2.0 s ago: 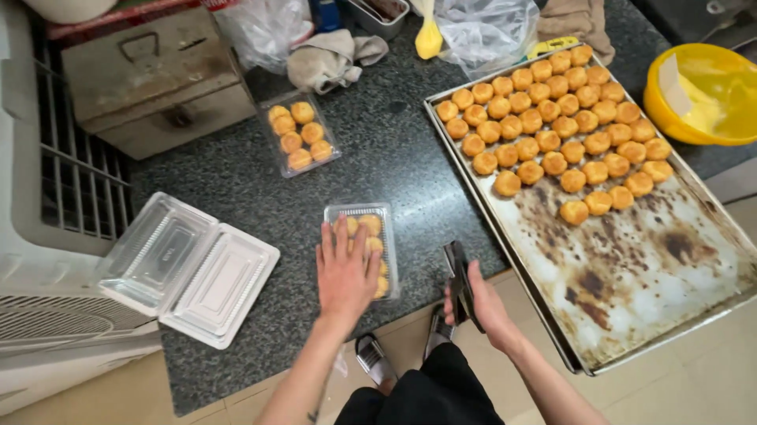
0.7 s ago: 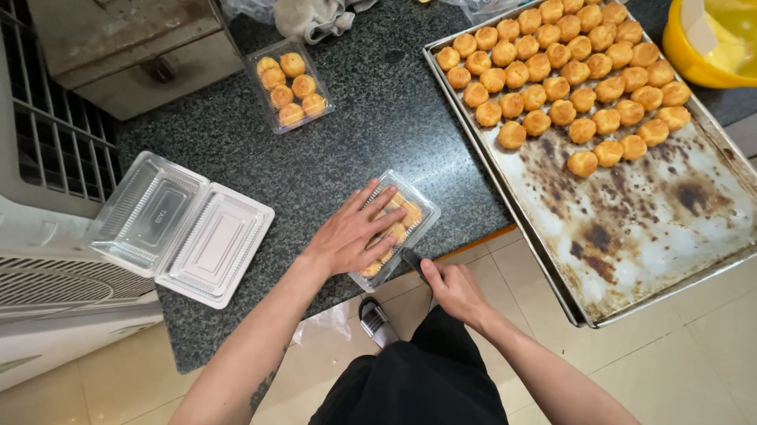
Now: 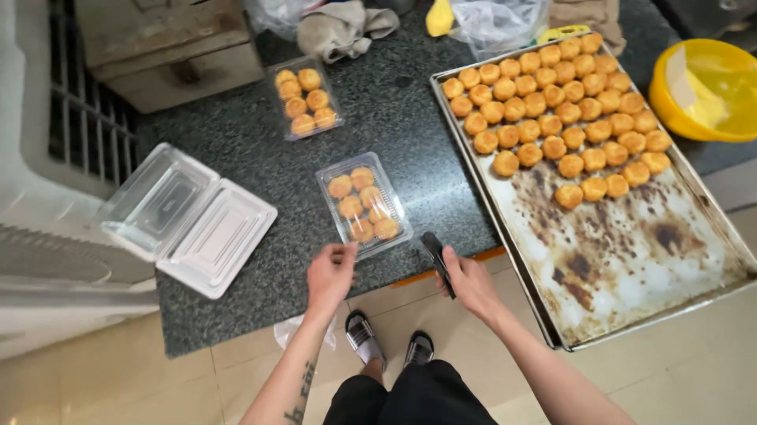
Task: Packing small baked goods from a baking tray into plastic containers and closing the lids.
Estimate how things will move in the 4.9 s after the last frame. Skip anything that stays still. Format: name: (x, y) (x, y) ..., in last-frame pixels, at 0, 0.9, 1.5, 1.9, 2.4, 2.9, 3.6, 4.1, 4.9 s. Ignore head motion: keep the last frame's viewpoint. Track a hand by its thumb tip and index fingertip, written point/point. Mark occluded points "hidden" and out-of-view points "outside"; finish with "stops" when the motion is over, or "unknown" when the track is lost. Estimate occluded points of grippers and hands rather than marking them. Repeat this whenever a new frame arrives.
clear plastic box of pastries: (363, 205) (371, 208) (372, 208) (363, 238) (347, 253) (344, 258) (344, 256) (347, 249) (327, 187)
black stapler: (439, 262) (416, 279) (404, 269) (452, 272) (441, 275) (427, 283) (415, 281) (437, 224) hidden
left hand: (360, 247)/(351, 250) (388, 257)/(390, 261) (387, 259)/(388, 262) (320, 280)/(319, 284) (400, 231)/(398, 234) (403, 252)/(403, 254) (409, 251)/(407, 249) (336, 231)/(309, 236) (308, 196)/(291, 185)
right hand: (446, 245)/(437, 287) (425, 259)/(423, 302) (412, 262)/(420, 302) (464, 252)/(451, 292) (451, 257)/(445, 298) (430, 270)/(436, 302) (422, 272)/(430, 305) (434, 232)/(452, 223) (359, 195)/(362, 187)

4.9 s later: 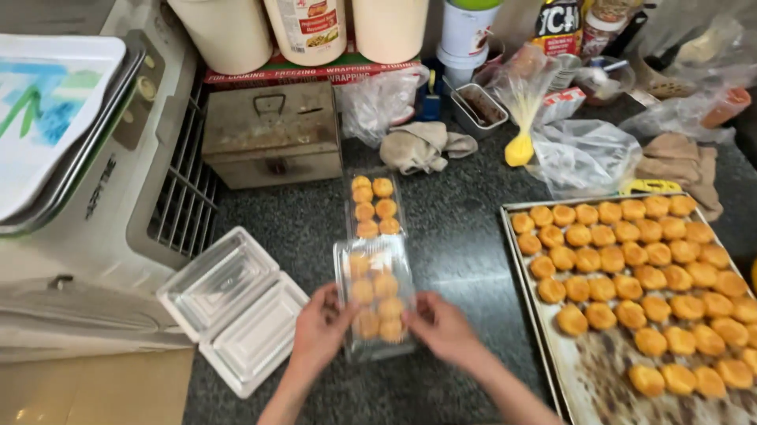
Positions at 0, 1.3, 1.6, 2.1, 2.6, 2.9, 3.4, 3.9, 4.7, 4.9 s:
clear plastic box of pastries: (375, 297) (386, 220) (324, 313) outside hidden hidden hidden hidden hidden hidden
clear plastic box of pastries: (374, 205) (389, 239) (335, 322) outside hidden hidden hidden hidden hidden hidden
left hand: (355, 305)/(341, 287) (364, 224)/(352, 215) (296, 322)/(289, 303) outside unknown
right hand: (405, 316)/(409, 304) (412, 227)/(417, 227) (356, 319)/(358, 299) outside unknown

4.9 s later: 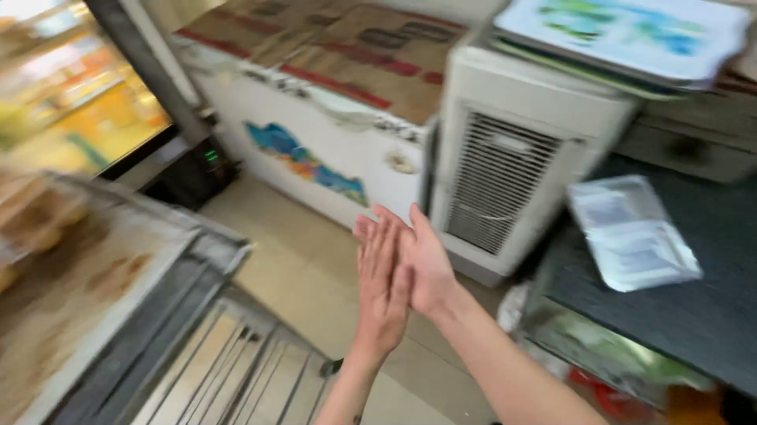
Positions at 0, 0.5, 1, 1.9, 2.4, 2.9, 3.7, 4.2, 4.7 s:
stack of open empty plastic containers: (633, 231) (633, 231) (629, 231) (603, 233) (595, 233) (603, 232) (603, 239) (619, 240) (603, 230)
clear plastic clamshell container: hidden hidden hidden hidden hidden hidden hidden (709, 233) (747, 250)
clear plastic clamshell container: hidden hidden hidden hidden hidden hidden (657, 203) (729, 181) outside
left hand: (406, 266)/(395, 225) (704, 286)/(697, 279) (672, 284)/(659, 268) (656, 281)/(650, 277) (661, 287)/(650, 280) (672, 252)/(661, 255) (694, 213)/(689, 216) (756, 175)/(751, 182) outside
right hand: (412, 208)/(376, 210) (694, 310)/(677, 278) outside/(749, 308) (714, 293)/(700, 288) (713, 291)/(699, 285) (661, 277)/(648, 265) (678, 262)/(672, 251) (679, 259)/(696, 255) (750, 283)/(738, 284)

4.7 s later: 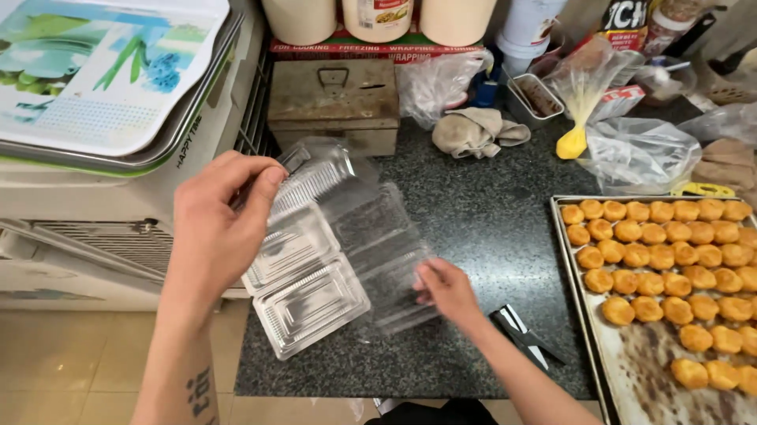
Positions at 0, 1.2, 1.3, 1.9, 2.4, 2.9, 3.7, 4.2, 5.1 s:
black stapler: (523, 336) (505, 321) (508, 322) (567, 330) stops
clear plastic clamshell container: (384, 260) (427, 246) (427, 246) (479, 260) (497, 231) (486, 273) stops
clear plastic clamshell container: (305, 179) (292, 272) (292, 272) hidden hidden hidden hidden hidden hidden
small round golden pastry: (616, 311) (616, 311) (616, 311) (616, 311) (608, 317) (605, 319) (631, 305) (486, 250) (481, 258)
small round golden pastry: (597, 281) (597, 281) (597, 281) (597, 281) (597, 281) (597, 281) (614, 272) (465, 240) (470, 244)
left hand: (276, 171)/(288, 174) (380, 304)/(373, 289) (402, 272)/(394, 247) (458, 243)/(441, 209) (525, 266)/(521, 240) (546, 276)/(519, 268) (614, 288)/(613, 262) (465, 251)/(463, 241) (562, 242)/(563, 227)
right hand: (420, 267)/(419, 265) (494, 330)/(514, 301) (505, 337)/(519, 311) (623, 324)/(641, 310) (598, 322)/(617, 318) (596, 319)/(612, 313) (628, 305)/(644, 305) (482, 252)/(488, 241) (584, 259)/(597, 245)

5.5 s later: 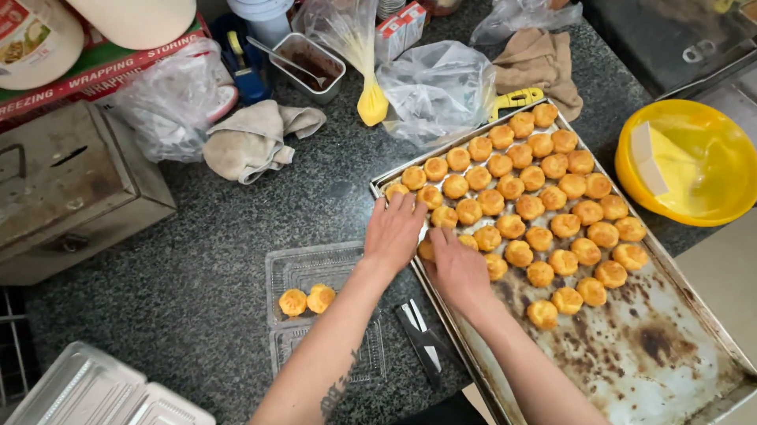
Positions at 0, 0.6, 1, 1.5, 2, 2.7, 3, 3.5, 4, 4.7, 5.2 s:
small round golden pastry: (427, 249) (372, 268) (352, 288) (349, 294) stops
small round golden pastry: (414, 216) (287, 269) (300, 270) (291, 273) stops
small round golden pastry: (466, 244) (466, 244) (466, 244) (468, 246) (389, 252) (317, 269) stops
small round golden pastry: (493, 267) (493, 267) (493, 267) (490, 266) (475, 284) (444, 280) (445, 270) (447, 252) (429, 246) (371, 265) (372, 259)
small round golden pastry: (396, 191) (396, 191) (396, 191) (396, 191) (396, 191) (396, 191) (396, 191) (396, 195) (392, 206) (349, 267) (355, 264)
left hand: (415, 225)/(420, 210) (297, 278)/(280, 252) (308, 285)/(296, 270) (469, 262)/(470, 238) (401, 263)/(384, 239) (355, 300)/(354, 279) (356, 306)/(351, 290) (396, 203)/(397, 180) (390, 205)/(387, 191) (337, 278)/(332, 259) (336, 280)/(341, 260)
right hand: (429, 264)/(432, 242) (362, 286)/(367, 253) (341, 310)/(344, 275) (481, 282)/(496, 248) (469, 308)/(469, 271) (430, 300)/(443, 268) (431, 285)/(446, 256) (436, 257)/(448, 236) (422, 251)/(433, 227) (359, 291)/(363, 254) (366, 279)/(363, 252)

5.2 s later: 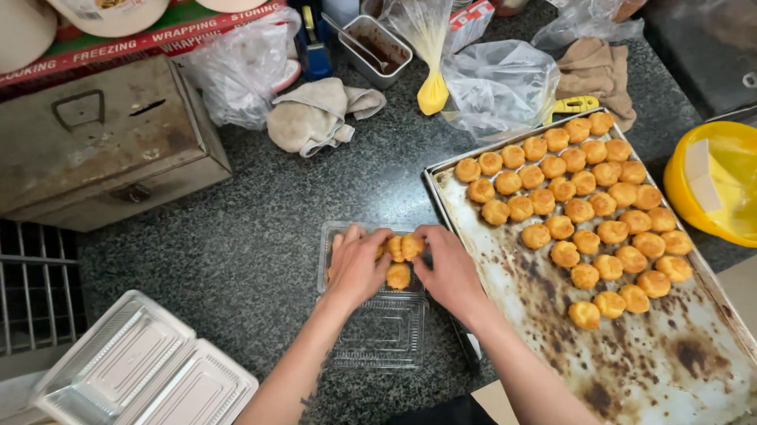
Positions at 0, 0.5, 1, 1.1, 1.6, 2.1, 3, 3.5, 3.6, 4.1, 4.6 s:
black stapler: (470, 345) hidden hidden hidden (452, 314) (466, 390) outside (428, 420) (427, 418) (424, 410) outside
clear plastic clamshell container: (373, 295) (373, 295) (373, 295) (373, 295) (361, 306) (357, 385) (403, 375) (403, 370) (403, 371) (402, 367) (382, 331)
left hand: (387, 258)/(393, 239) (366, 263)/(375, 243) (356, 299)/(360, 282) (369, 315)/(374, 292) (367, 389)/(374, 384) (326, 373)/(306, 341) (409, 383)/(419, 349) (405, 382)/(417, 349) (405, 383)/(417, 350) (407, 383)/(418, 350) (365, 374)/(357, 367)
right hand: (417, 260)/(416, 234) (411, 267)/(415, 240) (408, 270)/(416, 258) (428, 276)/(430, 265) (449, 336)/(467, 320) (483, 353)/(438, 356) (446, 415)/outside (440, 409)/outside (440, 410)/outside (433, 405)/outside (472, 408)/outside

